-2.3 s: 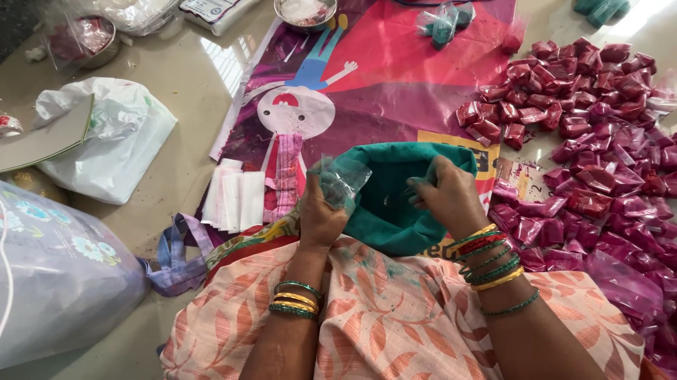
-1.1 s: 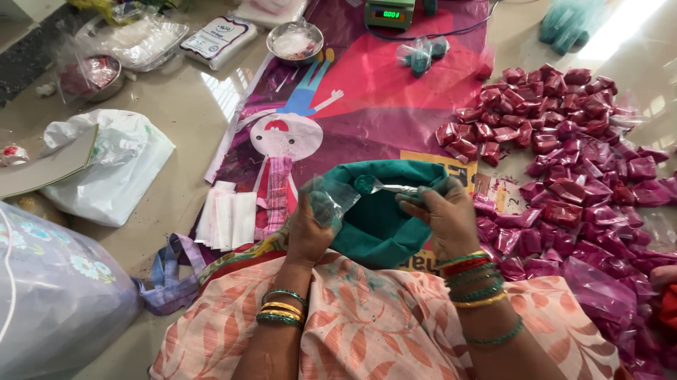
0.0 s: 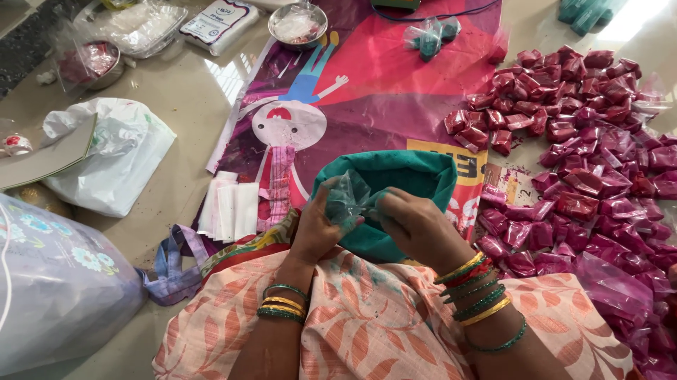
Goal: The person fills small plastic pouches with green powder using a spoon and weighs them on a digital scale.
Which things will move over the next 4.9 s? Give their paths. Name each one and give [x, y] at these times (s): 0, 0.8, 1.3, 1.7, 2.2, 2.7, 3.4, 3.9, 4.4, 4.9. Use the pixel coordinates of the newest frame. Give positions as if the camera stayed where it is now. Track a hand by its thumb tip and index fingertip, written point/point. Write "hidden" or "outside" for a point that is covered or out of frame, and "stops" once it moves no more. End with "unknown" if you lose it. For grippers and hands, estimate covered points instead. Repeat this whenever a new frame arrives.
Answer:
small clear plastic pouch: [347, 198] [333, 192] [330, 193] [333, 195] [342, 199] [343, 198] [321, 185] [326, 188] [343, 196] [330, 189]
metal spoon: [372, 209] [389, 203] [382, 202] [395, 189] [398, 181] [368, 201] [376, 208] [390, 185] [383, 187] [406, 172]
left hand: [361, 219]/[345, 178] [349, 209]/[331, 172] [346, 206]/[328, 174] [348, 208]/[329, 175] [355, 215]/[339, 174] [358, 216]/[344, 178] [339, 197]/[321, 168] [342, 199]/[323, 170] [357, 213]/[342, 174] [347, 201]/[332, 174]
right hand: [382, 215]/[390, 211] [403, 192]/[412, 194] [387, 197]/[393, 197] [426, 187]/[428, 184] [439, 176]/[444, 177] [386, 218]/[386, 211] [381, 200]/[389, 200] [423, 184]/[430, 186] [414, 185]/[418, 188] [425, 178]/[430, 180]

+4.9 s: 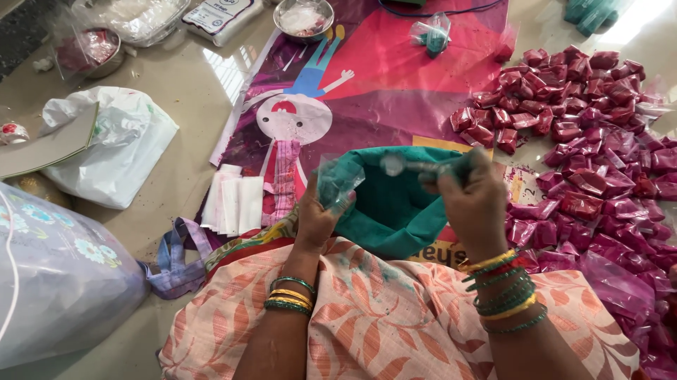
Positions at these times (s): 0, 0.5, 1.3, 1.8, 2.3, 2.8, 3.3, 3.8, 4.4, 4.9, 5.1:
small clear plastic pouch: [338, 182] [338, 182] [352, 189] [350, 184] [335, 179] [323, 187] [340, 180] [346, 184] [345, 183] [365, 183] [385, 191]
metal spoon: [417, 166] [382, 208] [417, 167] [381, 180] [388, 184] [394, 186] [413, 162] [386, 178] hidden hidden hidden
left hand: [355, 194]/[340, 166] [354, 196]/[339, 168] [367, 205]/[352, 168] [365, 204]/[353, 167] [350, 195]/[340, 168] [326, 183]/[331, 170] [350, 196]/[343, 169] [362, 205]/[351, 168] [363, 205]/[348, 166] [377, 212]/[349, 159] [348, 183]/[364, 177]
right hand: [436, 171]/[441, 174] [384, 197]/[392, 197] [463, 162]/[467, 162] [399, 200]/[400, 195] [389, 203]/[397, 203] [411, 185]/[417, 183] [460, 166]/[464, 164] [404, 202]/[403, 196] [430, 192]/[444, 177] [383, 197]/[384, 187] [410, 202]/[408, 188]

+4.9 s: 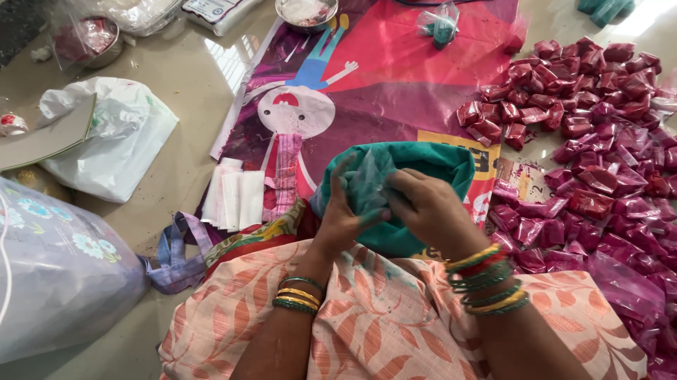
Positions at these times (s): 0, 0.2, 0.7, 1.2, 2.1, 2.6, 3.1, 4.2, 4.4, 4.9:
small clear plastic pouch: [370, 183] [390, 191] [398, 184] [394, 177] [385, 204] [383, 194] [387, 198] [341, 174] stops
left hand: [382, 212]/[354, 158] [352, 182]/[368, 176] [362, 196]/[362, 191] [356, 190]/[356, 194] [406, 243]/[378, 171] [393, 216]/[381, 180] [399, 224]/[393, 187] [359, 187]/[341, 162] stops
right hand: [389, 197]/[390, 187] [416, 203]/[415, 188] [414, 194]/[410, 178] [414, 189]/[412, 178] [390, 198]/[393, 195] [416, 188]/[403, 185] [434, 201]/[406, 188] [420, 185]/[435, 186] [388, 199]/[396, 203] [402, 183]/[405, 186]

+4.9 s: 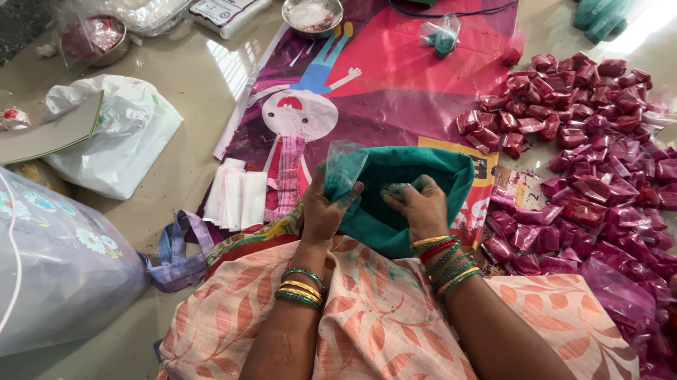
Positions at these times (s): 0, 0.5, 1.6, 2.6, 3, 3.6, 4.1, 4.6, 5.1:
small clear plastic pouch: [343, 171] [355, 176] [365, 181] [380, 182] [406, 184] [405, 184] [406, 194] [411, 195] [405, 200]
metal spoon: [394, 191] [426, 176] [403, 189] hidden hidden hidden hidden hidden hidden
left hand: [362, 186]/[345, 160] [370, 193]/[355, 165] [380, 203]/[365, 168] [385, 203]/[363, 160] [371, 195]/[378, 192] [360, 189]/[362, 187] [364, 196]/[377, 197] [374, 200]/[392, 197] [379, 204]/[401, 192]
right hand: [403, 183]/[406, 186] [465, 175]/[466, 177] [416, 207]/[420, 202] [391, 195]/[397, 184] [428, 190]/[427, 180] [436, 194]/[430, 182] [418, 217]/[410, 203] [422, 205]/[417, 191] [412, 210]/[406, 193]

